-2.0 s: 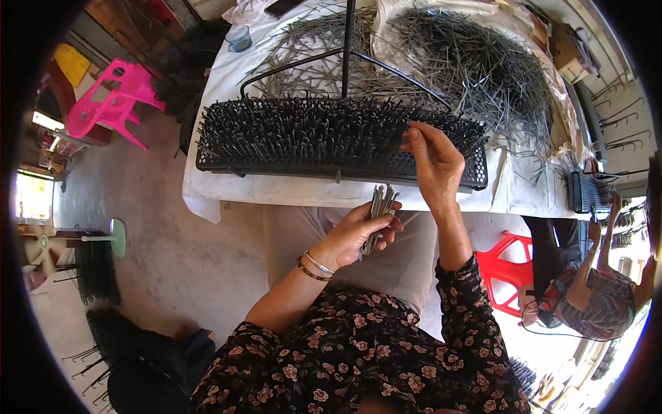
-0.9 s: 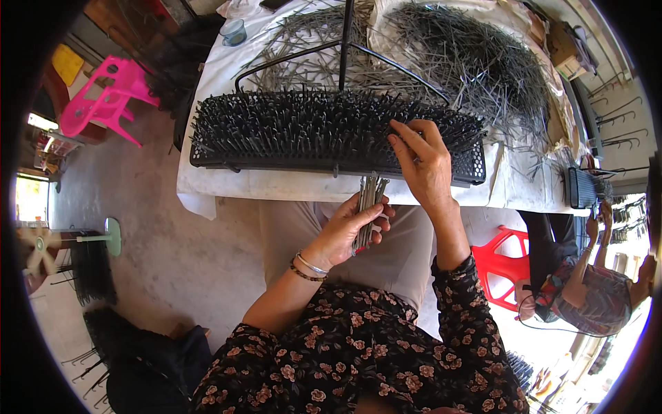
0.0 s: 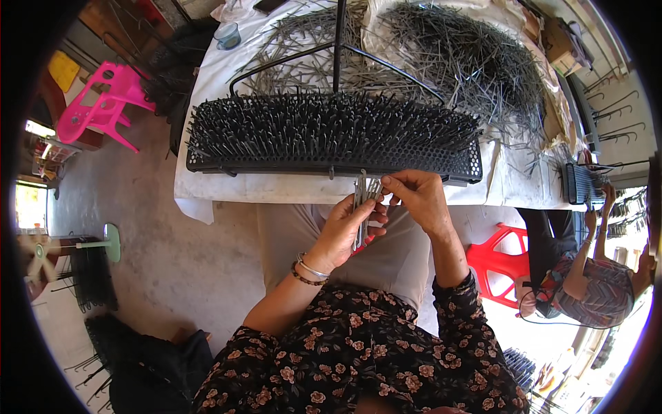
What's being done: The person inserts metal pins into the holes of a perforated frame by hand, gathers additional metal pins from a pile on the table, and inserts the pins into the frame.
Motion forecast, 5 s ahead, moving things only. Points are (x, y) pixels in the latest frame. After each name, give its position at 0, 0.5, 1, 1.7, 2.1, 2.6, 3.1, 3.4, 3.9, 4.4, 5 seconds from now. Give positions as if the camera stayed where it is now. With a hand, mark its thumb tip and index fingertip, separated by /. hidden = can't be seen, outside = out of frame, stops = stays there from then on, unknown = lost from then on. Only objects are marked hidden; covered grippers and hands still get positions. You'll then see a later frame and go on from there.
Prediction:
left hand: (370, 200)/(379, 199) (381, 202)/(389, 199) (373, 206)/(380, 201) (372, 208)/(378, 200) (373, 194)/(381, 188) (377, 209)/(387, 206) (377, 210)/(388, 207) (381, 210)/(389, 205) (374, 208)/(379, 203) (373, 208)/(379, 203) (375, 196)/(383, 192)
right hand: (386, 180)/(384, 182) (423, 129)/(423, 121) (399, 135)/(404, 125) (393, 146)/(396, 136) (414, 157)/(412, 149) (412, 129)/(418, 117) (400, 136)/(401, 129) (396, 137)/(400, 131) (394, 137)/(395, 129) (393, 142)/(397, 139) (405, 172)/(401, 167)

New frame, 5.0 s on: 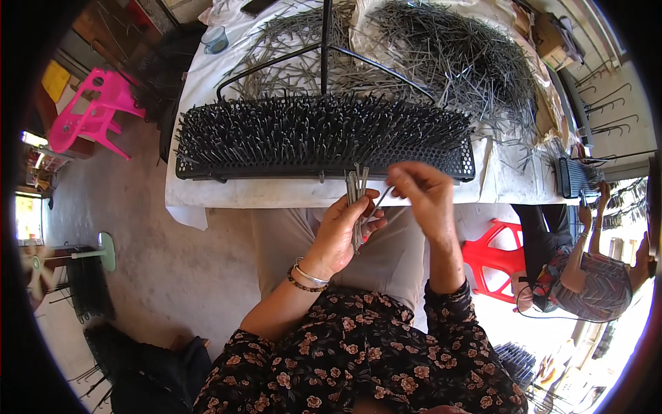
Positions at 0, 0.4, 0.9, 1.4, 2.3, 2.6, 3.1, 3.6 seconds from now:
bundle of gray metal pins: (357, 206) (372, 206) (367, 206) (370, 212) stops
left hand: (366, 199)/(374, 194) (379, 197)/(394, 196) (374, 202)/(389, 198) (379, 207)/(396, 206) (381, 207)/(389, 200) (380, 208)/(389, 202) stops
right hand: (395, 173)/(392, 168) (424, 121)/(428, 111) (394, 136)/(398, 126) (417, 147)/(412, 146) (409, 130)/(413, 122) (409, 131)/(413, 123) (412, 129)/(415, 120) (412, 135)/(410, 120)

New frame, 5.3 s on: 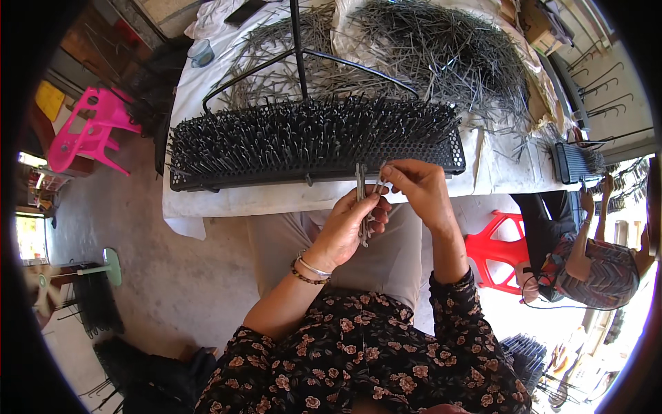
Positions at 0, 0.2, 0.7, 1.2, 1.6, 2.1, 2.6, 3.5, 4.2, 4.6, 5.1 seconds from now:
bundle of gray metal pins: (363, 204) (366, 204) (369, 199) (369, 205) (371, 207) (369, 204) (372, 201) (369, 210) (381, 195) (381, 221) (380, 226)
left hand: (372, 195)/(383, 192) (378, 194)/(390, 193) (378, 191)/(389, 191) (377, 201)/(388, 197) (379, 204)/(391, 200) (378, 199)/(391, 193) (377, 196)/(391, 189) (375, 209)/(388, 200) (388, 215)/(396, 212) (388, 218)/(394, 210) (385, 223)/(394, 214)
right hand: (388, 170)/(385, 169) (420, 147)/(415, 142) (413, 120)/(419, 111) (398, 131)/(401, 121) (400, 128)/(403, 124) (392, 159)/(397, 149) (413, 122)/(416, 113) (385, 135)/(389, 124) (584, 311)/(614, 228) (575, 338)/(611, 270) (570, 350)/(612, 288)

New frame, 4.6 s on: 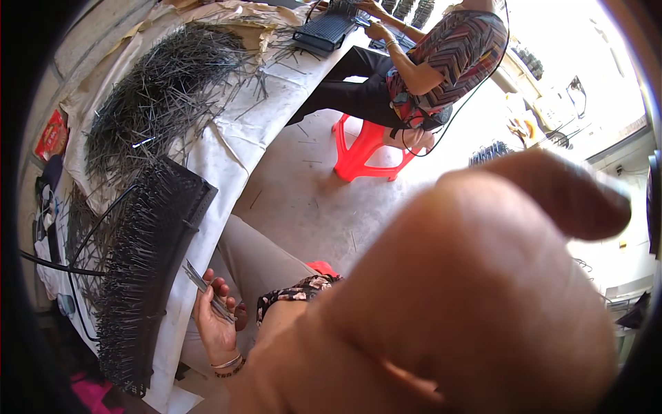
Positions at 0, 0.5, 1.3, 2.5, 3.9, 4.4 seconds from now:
bundle of gray metal pins: (210, 292) (213, 296) (217, 297) (182, 286) (208, 287) (195, 283)
left hand: (207, 286)/(209, 272) (210, 292)/(211, 276) (214, 292)/(216, 277) (201, 300)/(207, 282) (206, 281)/(215, 268) (187, 273)/(193, 258)
right hand: (455, 189)/(366, 57) (468, 212)/(398, 73) (478, 231)/(423, 87) (509, 284)/(540, 100) (194, 239)/(194, 242) (152, 192)/(148, 180)

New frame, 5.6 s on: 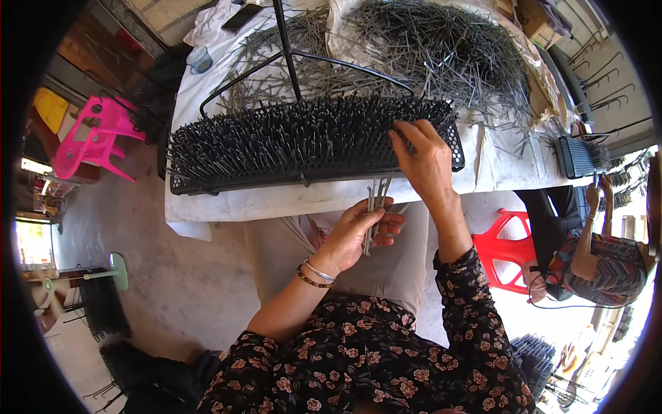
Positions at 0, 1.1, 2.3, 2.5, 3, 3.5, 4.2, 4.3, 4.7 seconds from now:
bundle of gray metal pins: (373, 214) (370, 211) (386, 202) (382, 204) (382, 207) (382, 201) (379, 197) (383, 203) (389, 202)
left hand: (379, 208)/(392, 201) (377, 202)/(386, 196) (392, 192)/(405, 187) (388, 197)/(399, 195) (388, 201)/(399, 197) (390, 193)/(400, 188) (385, 190)/(395, 185) (391, 202)/(398, 196) (394, 201)/(403, 194)
right hand: (398, 134)/(400, 124) (426, 113)/(429, 109) (431, 117)/(437, 103) (421, 120)/(426, 107) (402, 128)/(402, 116) (406, 159)/(404, 160) (406, 152)/(403, 152) (411, 153)/(405, 153) (434, 115)/(439, 104)

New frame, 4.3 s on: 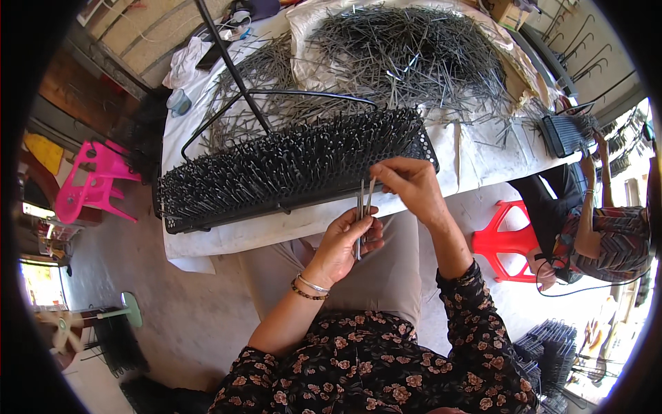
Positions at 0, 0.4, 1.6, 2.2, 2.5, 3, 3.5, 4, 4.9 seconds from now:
right hand: (377, 167)/(374, 168) (396, 124)/(399, 113) (397, 135)/(403, 128) (377, 143)/(382, 137) (375, 148)/(379, 141) (379, 148)/(377, 138) (383, 148)/(378, 139) (383, 140)/(378, 131) (388, 152)/(388, 142)

